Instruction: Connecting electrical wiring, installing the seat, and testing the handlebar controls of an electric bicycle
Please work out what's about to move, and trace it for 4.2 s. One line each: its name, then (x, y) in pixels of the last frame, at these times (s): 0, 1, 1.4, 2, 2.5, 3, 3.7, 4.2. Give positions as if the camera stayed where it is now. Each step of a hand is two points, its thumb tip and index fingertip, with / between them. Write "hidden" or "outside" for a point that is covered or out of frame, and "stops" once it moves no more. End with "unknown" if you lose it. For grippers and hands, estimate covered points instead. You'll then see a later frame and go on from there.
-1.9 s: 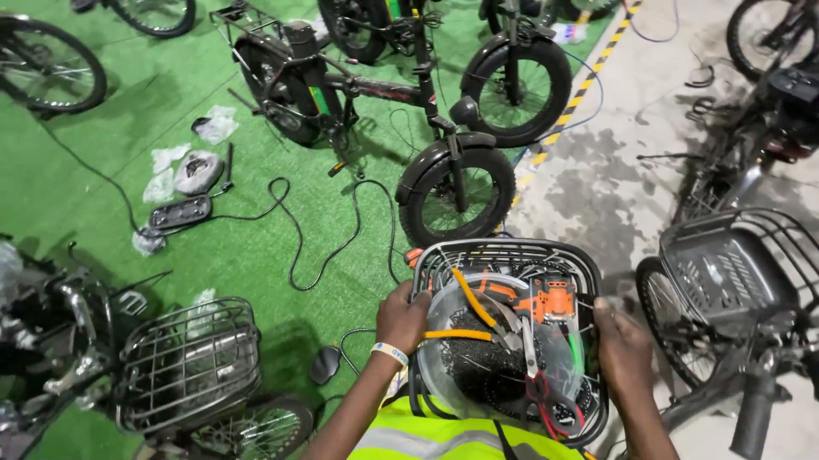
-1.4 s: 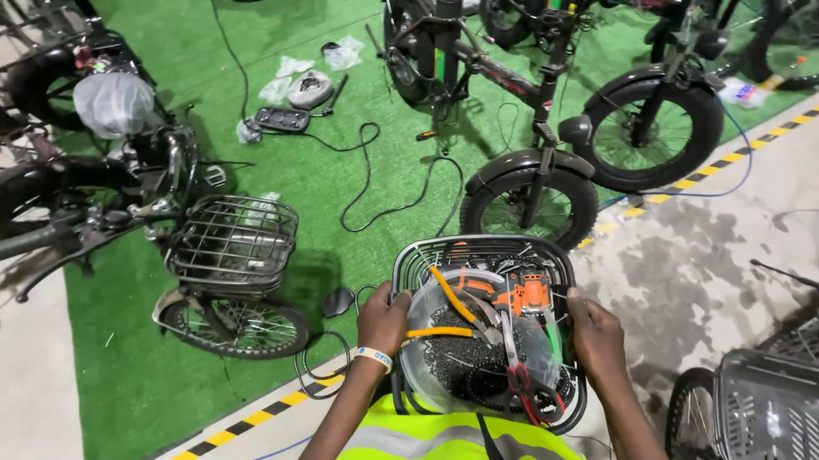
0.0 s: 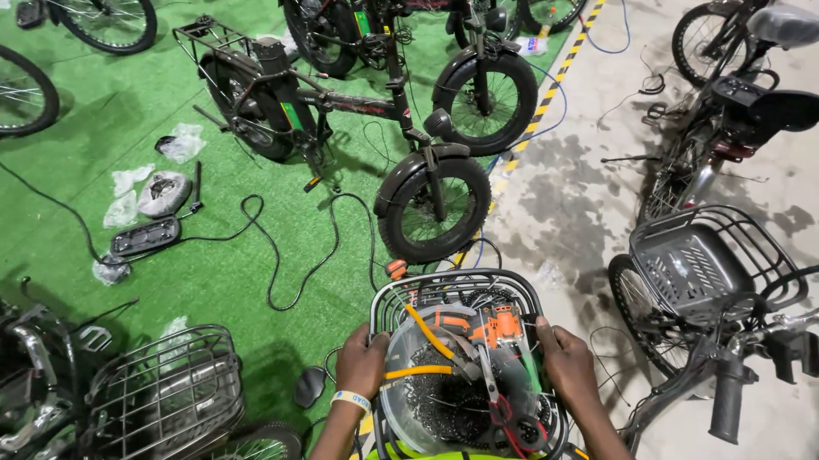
black wire basket with tools: (461, 364) (423, 427) (448, 439) (451, 388) (473, 360) (497, 352) stops
long black spiral cable wrap: (352, 224) (352, 224) (352, 224) (352, 224) (352, 224) (352, 224) (445, 319) (429, 314)
left hand: (384, 333)/(367, 324) (353, 445)/outside (375, 455)/outside (406, 390)/(403, 402) (440, 344)/(437, 348) (469, 328)/(464, 326) (447, 360)/(444, 349) (404, 303)/(408, 305)
right hand: (540, 319)/(556, 355) (475, 366)/(495, 397) (487, 360)/(506, 388) (491, 357)/(496, 383) (506, 341)/(510, 362) (531, 340)/(540, 349) (465, 345)/(466, 337) (461, 356)/(464, 344)

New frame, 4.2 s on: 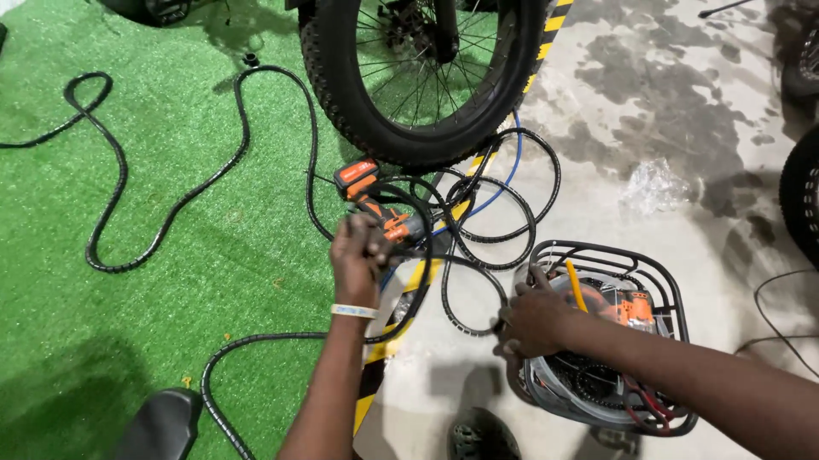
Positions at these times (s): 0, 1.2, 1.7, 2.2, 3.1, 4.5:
long black spiral cable wrap: (429, 249) (502, 240) (423, 239) (398, 268) (371, 240) (465, 257)
left hand: (363, 217)/(374, 221) (375, 187)/(380, 187) (340, 270)/(342, 285) (363, 266)/(373, 278) (426, 261)/(426, 234) (509, 314)/(511, 326)
right hand: (505, 345)/(508, 317) (717, 280)/(737, 276) (513, 241)/(536, 180) (380, 393)/(372, 374) (413, 268)/(423, 263) (642, 319)/(634, 303)

